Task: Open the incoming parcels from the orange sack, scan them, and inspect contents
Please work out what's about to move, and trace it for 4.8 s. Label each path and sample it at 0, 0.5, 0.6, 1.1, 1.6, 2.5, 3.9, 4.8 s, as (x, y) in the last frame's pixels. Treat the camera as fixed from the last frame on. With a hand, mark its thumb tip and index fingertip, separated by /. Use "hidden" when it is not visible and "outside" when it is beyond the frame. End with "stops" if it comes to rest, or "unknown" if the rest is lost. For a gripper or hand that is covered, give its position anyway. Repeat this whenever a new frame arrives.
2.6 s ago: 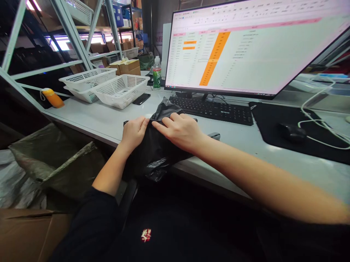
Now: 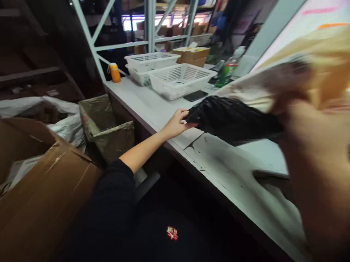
black plastic mailer bag: (232, 120) (164, 128) (125, 101) (98, 122) hidden hidden hidden hidden
white and yellow beauty pouch: hidden hidden hidden (257, 105) (217, 143) (197, 149) (191, 142) (190, 139)
gray barcode scanner: (273, 182) (273, 182) (273, 182) (273, 182) (273, 182) (343, 204) (273, 181) (282, 186)
left hand: (199, 123)/(193, 119) (138, 111)/(140, 109) (114, 103)/(117, 105) (136, 110)/(130, 107) (207, 129)/(203, 112) (237, 213)/(244, 183) (233, 195)/(243, 177) (206, 189)/(220, 172)

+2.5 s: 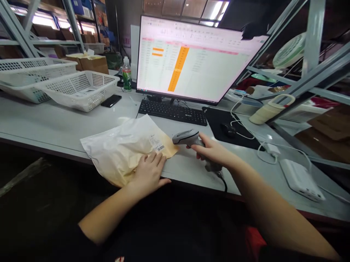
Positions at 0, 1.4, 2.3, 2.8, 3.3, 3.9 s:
white and yellow beauty pouch: (129, 149) (120, 147) (119, 144) (120, 144) (121, 139) hidden
gray barcode scanner: (194, 143) (174, 145) (177, 147) (184, 141) (184, 144) hidden
left hand: (170, 179)/(165, 155) (163, 169)/(162, 152) (149, 178)/(151, 157) (126, 164)/(138, 159) (123, 151)/(128, 148) unknown
right hand: (189, 146)/(188, 138) (172, 141)/(167, 140) (172, 155)/(171, 152) (182, 133)/(179, 134) (188, 122)/(185, 117) (156, 122)/(152, 111)

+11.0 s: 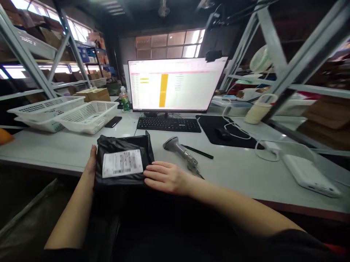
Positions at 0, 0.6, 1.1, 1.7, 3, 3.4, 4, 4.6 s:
slim black utility knife: (198, 152) (198, 152) (198, 152) (198, 152) (190, 145) (162, 144) (158, 138) (152, 134)
gray barcode scanner: (180, 152) (180, 146) (180, 145) (180, 148) stops
black plastic parcel wrap with shipping label: (124, 160) (126, 150) (124, 152) (118, 154) (121, 152) (134, 142) (130, 141) (135, 150)
right hand: (150, 180)/(148, 179) (176, 148)/(178, 135) (190, 158)/(179, 127) (189, 131)/(186, 129) (195, 148)/(192, 142) (159, 130)/(159, 134) (148, 134)/(145, 131) (150, 135)/(146, 135)

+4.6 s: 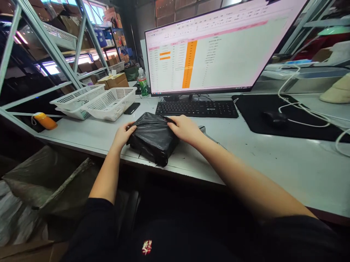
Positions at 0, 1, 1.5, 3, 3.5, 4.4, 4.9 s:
slim black utility knife: (172, 121) hidden hidden (245, 144) stops
black plastic parcel wrap with shipping label: (154, 138) (155, 142) (155, 144) (159, 139) (157, 141) (158, 150) (130, 145)
small brown cardboard box: hidden hidden hidden (143, 131) (143, 131) (139, 128) (117, 104)
left hand: (136, 125)/(136, 121) (139, 127)/(140, 129) (139, 126)/(139, 129) (131, 128)/(137, 129) (126, 129)/(129, 130) (114, 121)/(120, 116) (94, 114)/(111, 115)
right hand: (170, 121)/(165, 121) (161, 122)/(163, 119) (158, 123)/(154, 126) (147, 149)/(157, 150) (146, 147)/(157, 148) (169, 155)/(181, 154) (146, 147)/(145, 141)

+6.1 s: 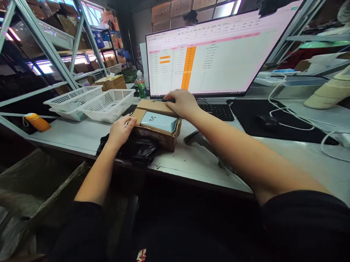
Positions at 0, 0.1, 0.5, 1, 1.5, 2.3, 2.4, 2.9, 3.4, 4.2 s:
slim black utility knife: (167, 100) (169, 102) (182, 110) (206, 124) (246, 149) stops
small brown cardboard box: (156, 125) (157, 123) (161, 123) (158, 122) (155, 121) (117, 116) stops
light blue beauty product box: (159, 122) (159, 122) (157, 113) (151, 114) (180, 53) (171, 129) (159, 141) (167, 140) (155, 131) (148, 131)
left hand: (134, 120)/(136, 121) (143, 122)/(138, 116) (147, 119)/(147, 114) (134, 113)/(128, 107) (153, 127)/(150, 108) (138, 147)/(132, 125) (145, 149)/(148, 135) (160, 146)/(134, 129) (142, 132)/(139, 129) (138, 137)/(134, 130)
right hand: (164, 103)/(162, 102) (159, 109)/(160, 109) (161, 118)/(159, 114) (163, 124)/(158, 112) (213, 59)/(210, 45) (177, 154)/(172, 141) (173, 168)/(161, 167) (184, 159)/(176, 148) (201, 147)/(196, 135) (204, 146)/(204, 130)

